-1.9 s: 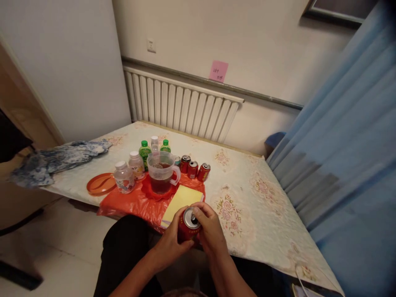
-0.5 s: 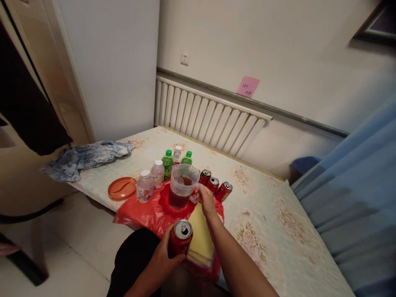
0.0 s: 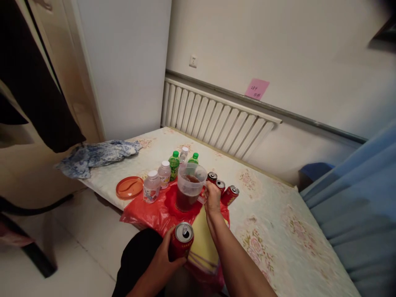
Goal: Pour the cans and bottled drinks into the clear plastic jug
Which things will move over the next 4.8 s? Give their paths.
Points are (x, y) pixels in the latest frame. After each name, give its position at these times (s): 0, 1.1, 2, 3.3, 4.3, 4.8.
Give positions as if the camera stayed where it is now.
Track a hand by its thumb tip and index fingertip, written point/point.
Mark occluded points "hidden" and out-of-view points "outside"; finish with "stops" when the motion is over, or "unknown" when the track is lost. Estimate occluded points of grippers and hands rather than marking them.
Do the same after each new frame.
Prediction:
clear plastic jug: (190, 186) (259, 249) (268, 290) (265, 288) (267, 294) (267, 293)
red drink can: (182, 240) (198, 253) (207, 259) (208, 260) (207, 264) (207, 264)
left hand: (182, 258)/(179, 226) (198, 274)/(194, 234) (210, 283)/(203, 239) (212, 280)/(206, 241) (208, 284)/(205, 242) (208, 285)/(206, 243)
right hand: (208, 182)/(208, 191) (298, 232)/(309, 257) (305, 271)/outside (292, 269)/(321, 293) (294, 277)/outside (293, 275)/outside

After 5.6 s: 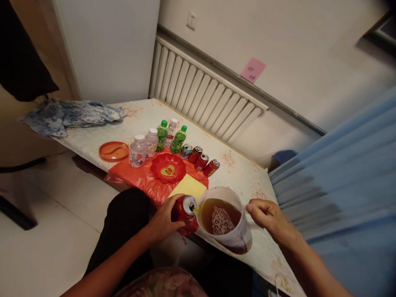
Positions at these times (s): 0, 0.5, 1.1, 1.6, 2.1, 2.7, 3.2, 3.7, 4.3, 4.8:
clear plastic jug: (225, 220) (224, 220) (223, 219) (221, 218) (219, 217) (207, 201) (185, 158) (174, 156) stops
red drink can: (184, 209) (184, 209) (183, 209) (183, 209) (181, 209) (174, 200) (168, 201) (167, 200) (176, 197) (197, 204)
left hand: (183, 221)/(184, 195) (182, 222)/(184, 195) (181, 222)/(183, 196) (180, 222)/(182, 195) (179, 221)/(181, 195) (174, 212)/(172, 189) (166, 212)/(168, 190) (166, 212)/(167, 190) (177, 209)/(176, 186) (196, 216)/(196, 194)
right hand: (244, 206)/(261, 218) (244, 206)/(260, 218) (243, 206)/(258, 217) (239, 205)/(256, 216) (236, 204)/(252, 214) (229, 188)/(238, 200) (207, 153)/(207, 163) (191, 155)/(191, 162) (190, 197)/(192, 183) (195, 215)/(200, 193)

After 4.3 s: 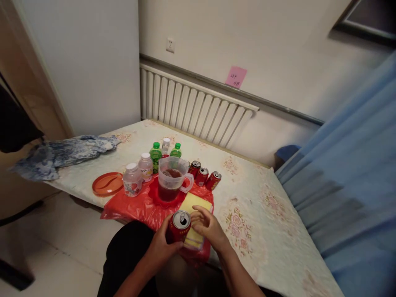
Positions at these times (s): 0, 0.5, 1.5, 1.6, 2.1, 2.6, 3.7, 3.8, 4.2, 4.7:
red drink can: (179, 227) (203, 232) (229, 201) (230, 198) (232, 188) (231, 187) (227, 185) stops
left hand: (182, 242)/(177, 214) (204, 247)/(201, 219) (191, 213)/(193, 213) stops
right hand: (193, 227)/(193, 208) (202, 247)/(204, 219) (227, 203)/(232, 192) (228, 199)/(234, 189) (230, 188)/(235, 181) (226, 192)/(233, 186) (223, 192)/(227, 187) stops

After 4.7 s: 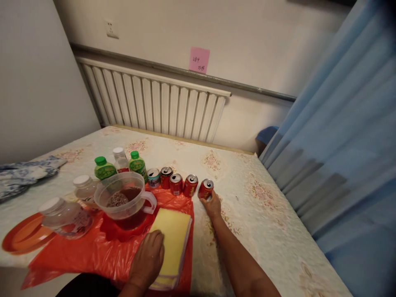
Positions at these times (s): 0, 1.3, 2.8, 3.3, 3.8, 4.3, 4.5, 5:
red drink can: (191, 185) (191, 185) (191, 185) (188, 189) (192, 226) (184, 274) (183, 282) (179, 282)
left hand: (160, 243)/(164, 236) (160, 243)/(165, 237) (157, 244)/(162, 241) (157, 245)/(162, 245) (163, 248)/(166, 235) outside/(185, 276) outside/(179, 279) outside/(172, 278)
right hand: (202, 198)/(207, 190) (202, 198)/(207, 190) (188, 190)/(185, 175) (188, 195)/(183, 182) (198, 245)/(190, 218) outside/(169, 291) outside/(178, 291) outside/(174, 286)

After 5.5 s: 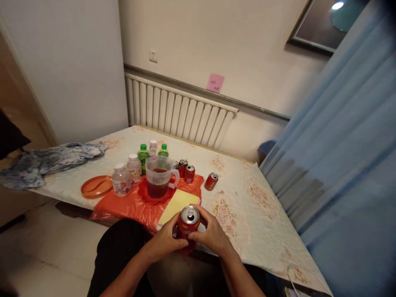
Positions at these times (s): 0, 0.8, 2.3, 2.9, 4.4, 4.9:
clear plastic jug: (158, 177) (158, 177) (211, 215) (216, 229) stops
red drink can: (187, 226) (161, 220) (168, 223) (175, 227) (177, 229) (177, 229)
left hand: (188, 243)/(191, 212) (162, 232)/(165, 208) (169, 237)/(166, 211) (176, 242)/(172, 213) (177, 244)/(175, 215) (176, 244)/(175, 216)
right hand: (188, 238)/(190, 206) (172, 171)/(172, 179) (224, 194)/(235, 205) (227, 210)/(242, 218) (225, 212)/(241, 219) (225, 213)/(240, 219)

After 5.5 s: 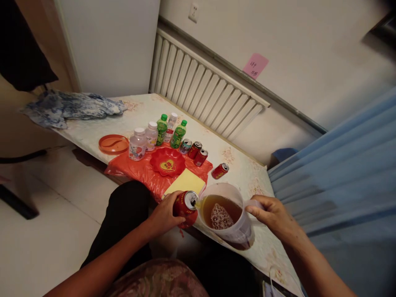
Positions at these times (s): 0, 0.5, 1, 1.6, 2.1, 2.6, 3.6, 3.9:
clear plastic jug: (226, 216) (224, 215) (224, 216) (225, 216) (223, 214) (221, 213) (196, 155) (179, 144)
red drink can: (185, 205) (185, 205) (184, 204) (184, 205) (184, 205) (183, 205) (172, 197) (170, 198)
left hand: (183, 218)/(185, 193) (182, 218)/(185, 193) (181, 218)/(184, 193) (181, 218)/(184, 193) (181, 218)/(184, 194) (180, 218)/(184, 193) (169, 209)/(171, 187) (168, 210)/(170, 187)
right hand: (245, 206)/(258, 216) (243, 205)/(257, 215) (242, 206)/(257, 214) (242, 206)/(256, 215) (240, 206)/(255, 215) (237, 204)/(251, 213) (221, 147)/(222, 159) (200, 142)/(200, 150)

